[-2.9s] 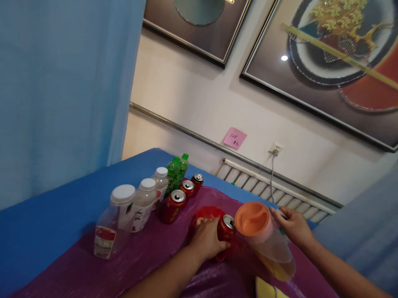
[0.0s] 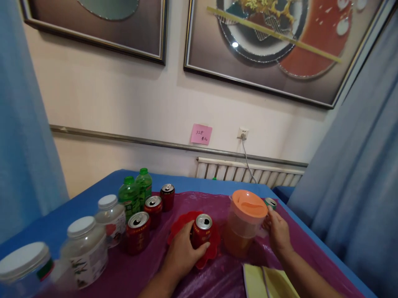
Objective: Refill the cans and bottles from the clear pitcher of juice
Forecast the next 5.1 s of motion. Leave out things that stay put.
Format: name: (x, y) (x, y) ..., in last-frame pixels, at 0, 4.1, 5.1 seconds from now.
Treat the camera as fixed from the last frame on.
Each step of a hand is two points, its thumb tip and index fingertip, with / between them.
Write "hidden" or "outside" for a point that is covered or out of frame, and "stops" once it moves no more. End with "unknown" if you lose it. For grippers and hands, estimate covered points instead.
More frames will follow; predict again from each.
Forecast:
red drink can: (201, 233) (279, 218) (279, 218)
red drink can: (138, 233) (202, 207) (209, 236)

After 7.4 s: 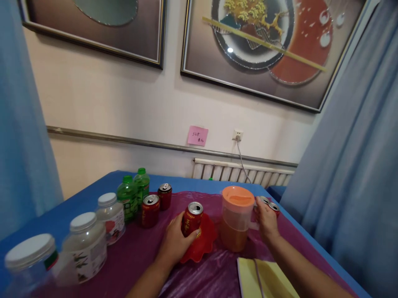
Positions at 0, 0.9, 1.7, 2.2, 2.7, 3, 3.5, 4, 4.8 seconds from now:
red drink can: (193, 220) (195, 225) stops
left hand: (195, 230)/(190, 212) (197, 240)/(193, 220) (198, 243)/(193, 223) (198, 243)/(194, 225) stops
right hand: (257, 199)/(260, 213) (235, 185)/(251, 194) (230, 187)/(244, 194) stops

